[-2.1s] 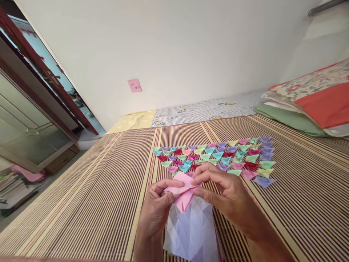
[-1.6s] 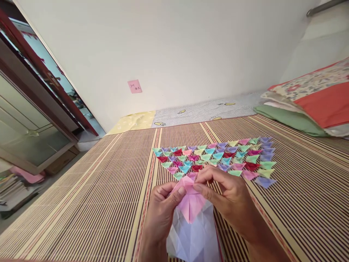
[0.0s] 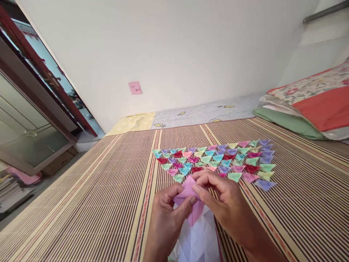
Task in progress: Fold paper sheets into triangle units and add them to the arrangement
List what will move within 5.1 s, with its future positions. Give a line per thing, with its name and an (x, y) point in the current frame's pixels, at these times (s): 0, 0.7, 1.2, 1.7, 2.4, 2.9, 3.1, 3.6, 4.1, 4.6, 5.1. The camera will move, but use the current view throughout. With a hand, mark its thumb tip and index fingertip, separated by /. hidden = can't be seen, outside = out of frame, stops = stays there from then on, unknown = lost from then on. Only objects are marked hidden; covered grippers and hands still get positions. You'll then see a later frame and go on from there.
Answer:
pink origami paper: (191, 199) (190, 201) (190, 202) (192, 200) (188, 198) (185, 197) (184, 196) (195, 204) (191, 200) (193, 198) (184, 195)
left hand: (197, 195)/(191, 207) (195, 191)/(182, 202) (197, 192)/(184, 178) (195, 189)/(188, 174) (192, 192)/(186, 199) (185, 187)/(184, 191) (185, 186)/(182, 193) (204, 199)/(196, 207) (201, 196)/(192, 202) (184, 188)/(185, 194) (183, 185)/(183, 196)
right hand: (196, 185)/(199, 197) (194, 184)/(198, 199) (196, 182)/(200, 196) (193, 181)/(194, 193) (186, 188)/(192, 197) (193, 184)/(205, 201) (202, 179)/(209, 194) (194, 183)/(198, 199) (194, 178)/(196, 192) (195, 177)/(197, 191) (186, 190)/(195, 200)

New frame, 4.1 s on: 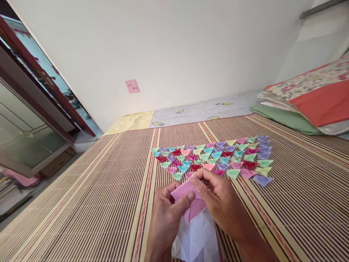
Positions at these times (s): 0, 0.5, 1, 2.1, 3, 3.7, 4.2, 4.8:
pink origami paper: (190, 198) (192, 195) (183, 193) (193, 204) (189, 176) (182, 182) (188, 183) (186, 183)
left hand: (199, 194)/(190, 200) (183, 185)/(184, 192) (182, 183)/(182, 193) (194, 197)/(185, 205) (195, 183)/(191, 186) (186, 183)/(182, 182) (193, 184)/(191, 186) (192, 182)/(190, 186)
right hand: (193, 176)/(195, 190) (193, 175)/(196, 188) (184, 188)/(194, 197) (187, 184)/(206, 200) (195, 176)/(199, 185) (189, 179)/(193, 191) (192, 176)/(197, 190) (196, 175)/(195, 180)

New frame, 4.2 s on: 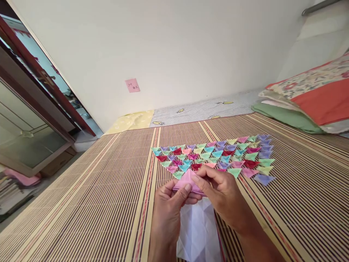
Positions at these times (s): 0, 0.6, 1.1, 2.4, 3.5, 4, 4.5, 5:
left hand: (194, 183)/(193, 185) (193, 181)/(191, 186) (192, 180)/(192, 186) (191, 181)/(192, 185) (192, 182)/(193, 186) (190, 182)/(191, 187) (191, 186)/(189, 196) (186, 184)/(186, 192)
right hand: (194, 176)/(199, 189) (197, 175)/(196, 179) (195, 175)/(193, 177) (196, 178)/(195, 184) (196, 177)/(196, 184) (192, 178)/(190, 185) (191, 181)/(195, 194) (193, 178)/(196, 193)

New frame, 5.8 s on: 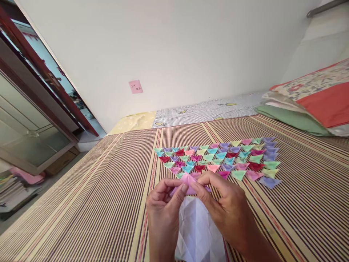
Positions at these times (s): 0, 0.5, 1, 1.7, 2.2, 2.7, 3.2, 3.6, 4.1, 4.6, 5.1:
pink origami paper: (188, 184) (188, 187) (188, 188) (194, 188) (193, 194) (184, 184) (186, 185) (190, 188) (189, 191) (191, 189) (194, 183)
left hand: (188, 184)/(185, 185) (190, 184)/(186, 189) (189, 183)/(182, 187) (196, 190)/(188, 190) (200, 195)/(196, 199) (183, 183)/(183, 190) (188, 187)/(187, 192) (192, 189)/(192, 197) (200, 194)/(192, 201) (194, 189)/(190, 203) (169, 178)/(174, 181)
right hand: (194, 181)/(197, 194) (193, 180)/(196, 195) (194, 180)/(198, 193) (198, 176)/(199, 188) (196, 181)/(198, 194) (185, 189)/(192, 195) (190, 184)/(200, 198) (200, 179)/(216, 198) (191, 183)/(194, 194) (194, 179)/(198, 196) (198, 174)/(200, 189)

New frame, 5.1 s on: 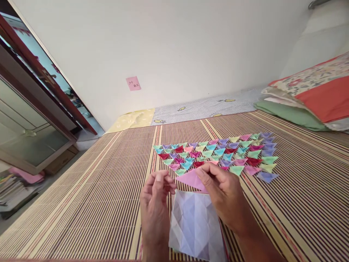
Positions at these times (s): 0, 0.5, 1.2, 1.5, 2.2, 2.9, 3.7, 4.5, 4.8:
pink origami paper: (194, 179) (180, 178) (188, 180) (194, 181) (186, 184) (186, 183) (190, 188) (185, 187) (181, 183)
left hand: (169, 174)/(174, 177) (184, 179)/(182, 188) (191, 182)/(194, 194) (197, 183)/(199, 191) (180, 176)/(180, 186) (180, 175)/(185, 174) (184, 175)/(188, 170) (187, 178)/(186, 185) (190, 179)/(187, 190)
right hand: (197, 169)/(199, 185) (183, 183)/(195, 196) (192, 180)/(195, 197) (201, 174)/(210, 192) (189, 187)/(188, 190) (189, 179)/(184, 184) (196, 178)/(184, 183) (190, 175)/(190, 184) (189, 175)/(188, 183)

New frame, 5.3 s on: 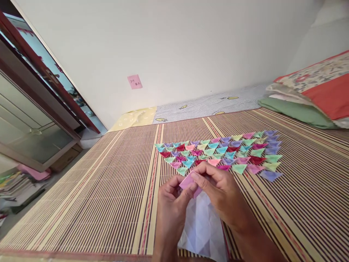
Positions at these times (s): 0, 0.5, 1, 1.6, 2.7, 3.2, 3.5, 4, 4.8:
left hand: (196, 181)/(193, 190) (185, 178)/(185, 183) (191, 181)/(189, 186) (201, 186)/(191, 176) (184, 193)/(185, 177) (181, 183)/(189, 179) (182, 181)/(181, 174) (183, 181)/(185, 182) (185, 181)/(184, 186)
right hand: (191, 173)/(190, 182) (191, 173)/(191, 183) (191, 177)/(188, 184) (195, 169)/(197, 181) (194, 185)/(188, 184) (190, 178)/(193, 190) (190, 178)/(193, 190) (188, 179)/(186, 181) (187, 178)/(181, 181)

